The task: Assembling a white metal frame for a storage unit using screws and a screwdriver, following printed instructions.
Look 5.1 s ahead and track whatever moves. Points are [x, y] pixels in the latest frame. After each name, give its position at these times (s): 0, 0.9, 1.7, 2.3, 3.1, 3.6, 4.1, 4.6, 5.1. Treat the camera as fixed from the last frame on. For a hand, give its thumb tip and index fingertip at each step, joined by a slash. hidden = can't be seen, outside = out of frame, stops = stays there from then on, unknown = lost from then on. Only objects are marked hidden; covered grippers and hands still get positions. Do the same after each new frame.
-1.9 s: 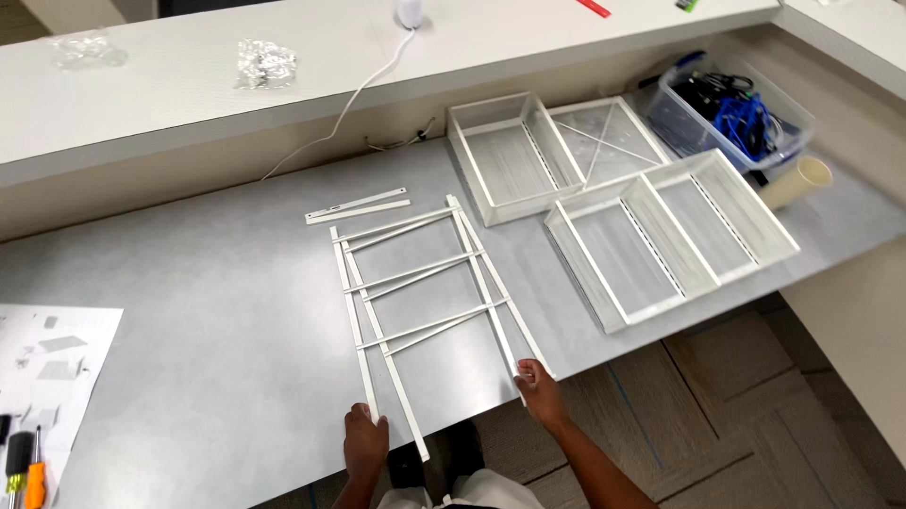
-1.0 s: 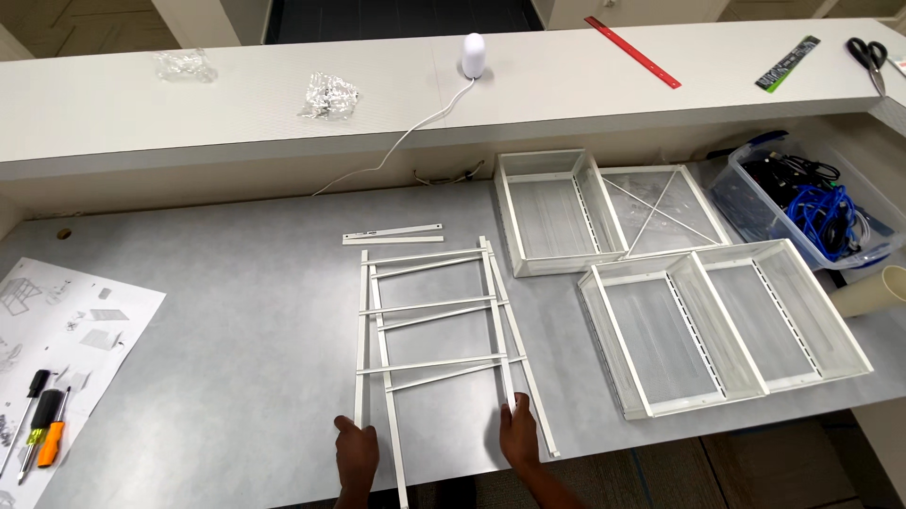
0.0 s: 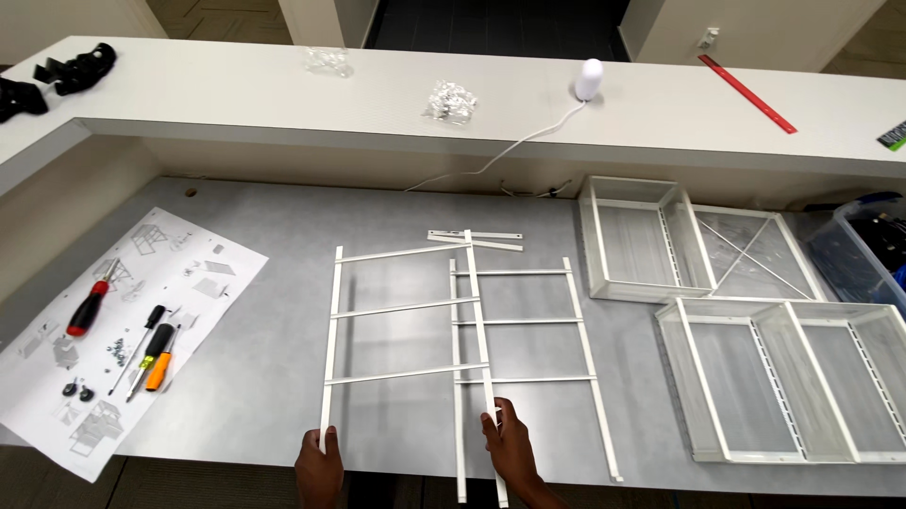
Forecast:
white ladder-shaped side frame: [408, 344] [312, 341] [322, 334] [325, 329] [327, 327] stops
short white metal bar: [478, 243] [478, 243] [478, 243] [478, 243] [478, 243] [478, 243] [478, 243] [478, 245] [468, 261]
left hand: [330, 426]/[329, 435] [238, 404]/[238, 408] [252, 401]/[248, 386] [264, 403]/[255, 390] [286, 402]/[256, 369] [322, 416]/[304, 377] [317, 413]/[306, 379] [326, 411]/[311, 381] [328, 410]/[311, 380]
right hand: [486, 413]/[490, 405] [378, 414]/[386, 414] [378, 410]/[399, 393] [366, 411]/[407, 390] [389, 411]/[408, 388] [454, 332]/[461, 313] [477, 267]/[476, 251] [477, 262]/[474, 251] [473, 262]/[467, 265]

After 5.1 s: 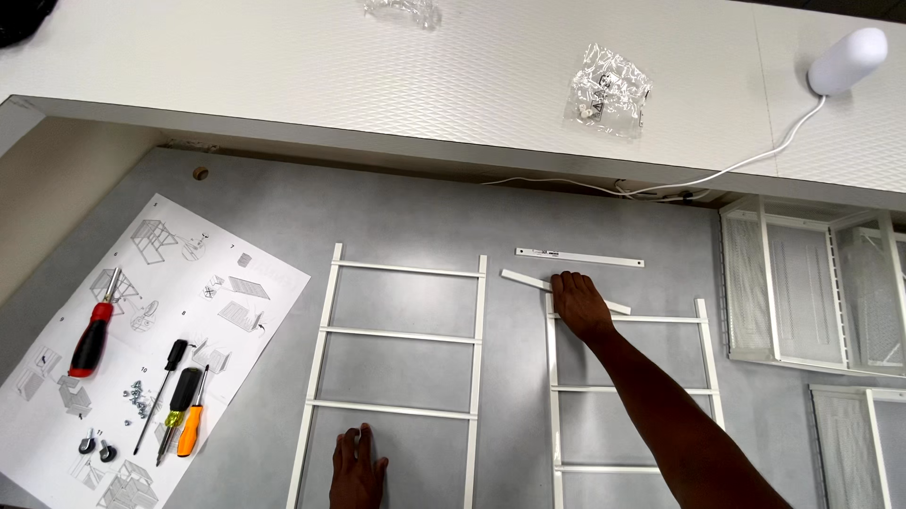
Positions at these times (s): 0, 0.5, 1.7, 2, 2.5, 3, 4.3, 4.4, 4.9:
short white metal bar: [566, 291] [544, 320] outside outside outside outside outside outside outside
left hand: [385, 456]/[365, 420] [394, 452]/[372, 414] outside/[318, 495] outside/[315, 500] outside/[313, 502] outside/[313, 504] outside/[293, 508] outside outside/[303, 502]
right hand: [569, 289]/[560, 291] [536, 318]/[533, 302] outside outside outside outside outside outside outside

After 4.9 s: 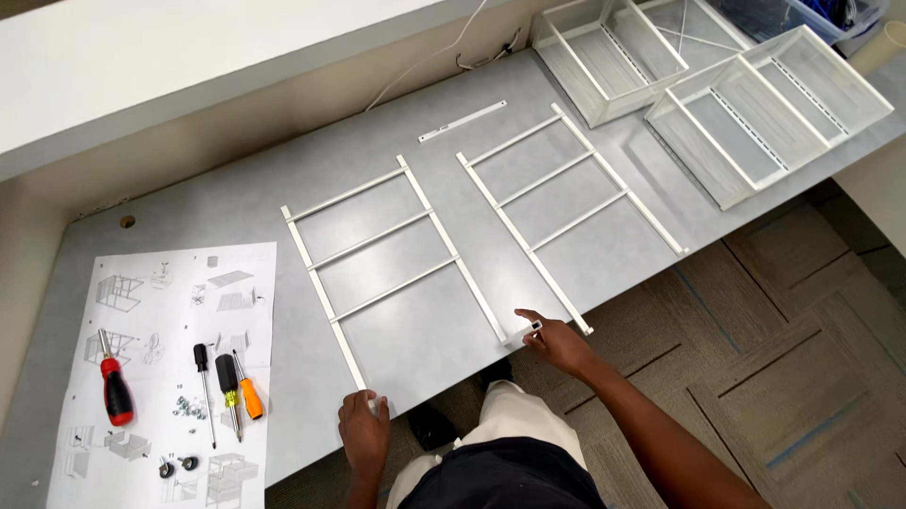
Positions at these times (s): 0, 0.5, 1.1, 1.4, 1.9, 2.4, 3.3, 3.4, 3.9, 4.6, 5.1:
short white metal bar with label: [462, 122] [462, 122] [462, 122] [462, 122] [462, 122] [470, 140] [441, 184] [436, 211] [354, 356] [342, 402] [342, 402]
left hand: [383, 399]/[376, 396] [426, 327]/[422, 321] [450, 196]/[441, 185] [434, 165]/[424, 152] [437, 171]/[422, 150] [440, 185]/[430, 171] [411, 226]/[407, 217] [402, 236]/[395, 225] [320, 355]/[320, 337] [335, 397]/[332, 383] [332, 402]/[330, 387]
right hand: [525, 341]/[514, 311] [527, 248]/[520, 231] [491, 167]/[486, 153] [488, 141]/[480, 127] [480, 143]/[461, 128] [476, 147]/[472, 141] [469, 190]/[464, 191] [466, 213]/[462, 213] [395, 365]/[384, 356] [351, 407]/[342, 394] [352, 406]/[344, 396]

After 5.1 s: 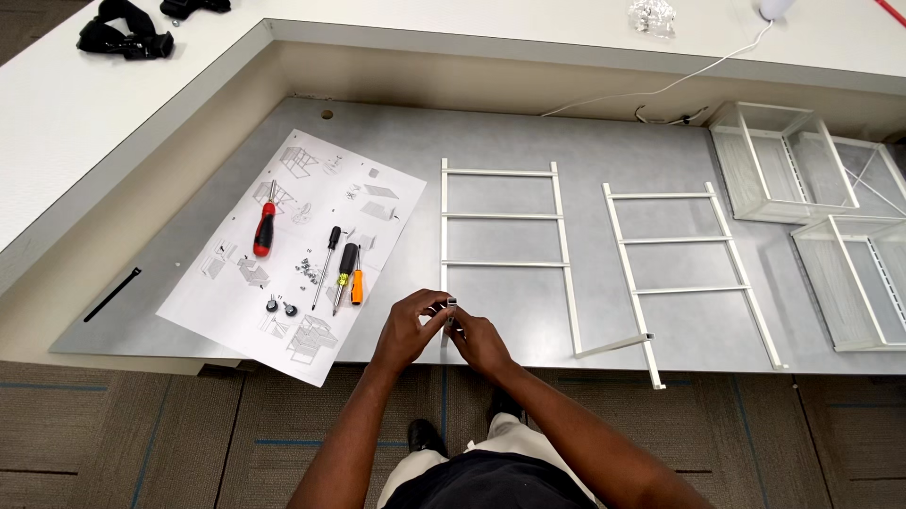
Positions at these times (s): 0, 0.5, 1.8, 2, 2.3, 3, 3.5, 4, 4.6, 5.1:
white ladder-shaped side frame: [682, 264] [682, 264] [682, 264] [682, 264] [682, 264] [673, 269] [708, 249] [765, 236] [899, 102] [726, 91]
left hand: [450, 310]/[451, 299] [447, 320]/[451, 309] [526, 345]/[530, 329] [577, 344]/[584, 329] [618, 339]/[622, 326] [613, 339]/[612, 331] [596, 325]/[594, 317] [611, 283]/[612, 277] [674, 238]/[658, 223] [588, 264]/[581, 275]
right hand: [449, 328]/[445, 318] [449, 331]/[447, 329] [656, 366]/[648, 357] [668, 351]/[667, 346] [640, 348]/[649, 337] [632, 349]/[632, 345] [672, 315]/[671, 319] [844, 321]/[823, 333] outside outside/[870, 264]

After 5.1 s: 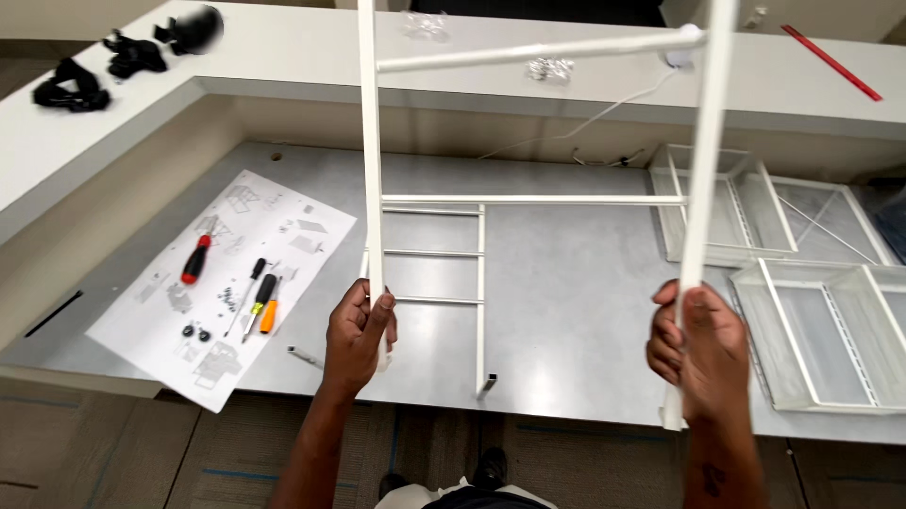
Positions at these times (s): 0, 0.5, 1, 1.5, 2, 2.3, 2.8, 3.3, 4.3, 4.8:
white ladder-shaped side frame: [538, 130] [398, 183] [398, 187] [404, 194] [403, 194] [405, 196] [406, 201] [405, 205] stops
left hand: [384, 293]/[389, 305] [285, 300]/[288, 319] [291, 280]/[296, 298] [305, 285]/[304, 298] [306, 282]/[306, 297] [309, 284]/[308, 299] [310, 285]/[308, 300] [307, 282]/[306, 300] [312, 278]/[314, 294] [313, 286]/[309, 300]
right hand: [695, 292]/[663, 303] [500, 284]/[488, 280] [488, 284]/[480, 273] [498, 286]/[487, 286] [496, 285]/[485, 286] [498, 284]/[487, 284] [497, 290]/[486, 291] [488, 291]/[483, 293] [485, 290]/[482, 295] [485, 296]/[490, 297]

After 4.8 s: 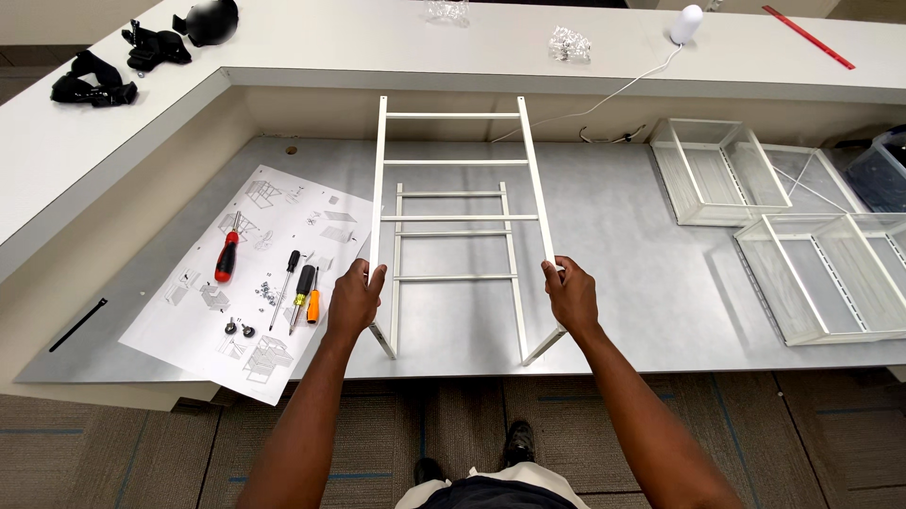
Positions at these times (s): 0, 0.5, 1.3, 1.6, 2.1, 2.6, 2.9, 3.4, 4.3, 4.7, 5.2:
white ladder-shaped side frame: [454, 256] [454, 256] [454, 256] [454, 256] [454, 256] [454, 256] [454, 256] [436, 273] [442, 266] [443, 263] [433, 244]
white ladder-shaped side frame: [457, 189] [457, 201] [460, 211] [459, 214] [458, 216] [459, 218] [457, 215] [454, 215] [454, 213] [456, 211] [495, 205]
short white metal bar: [544, 345] [544, 345] [544, 345] [544, 345] [544, 345] [544, 345] [544, 345] [528, 364] [527, 351] [535, 342] [549, 347]
short white metal bar with label: [382, 341] [382, 341] [382, 341] [382, 341] [382, 341] [382, 341] [382, 341] [359, 361] [385, 363] [381, 368] [413, 350]
left hand: [382, 267]/[375, 283] [383, 274]/[372, 291] [384, 280]/[374, 299] [383, 284]/[377, 300] [390, 298]/[378, 303] [380, 297]/[386, 310] [358, 355]/[372, 366] [373, 371]/[380, 379] [385, 365]/[396, 377] [389, 374]/[392, 379] [384, 352]/[385, 361]
right hand: [548, 263]/[548, 265] [548, 271]/[554, 273] [553, 284]/[558, 275] [555, 286]/[552, 292] [558, 287]/[547, 303] [555, 290]/[552, 303] [553, 292]/[553, 301] [551, 294]/[550, 301] [559, 299]/[545, 307] [552, 307]/[553, 315] [588, 309]/[582, 322]

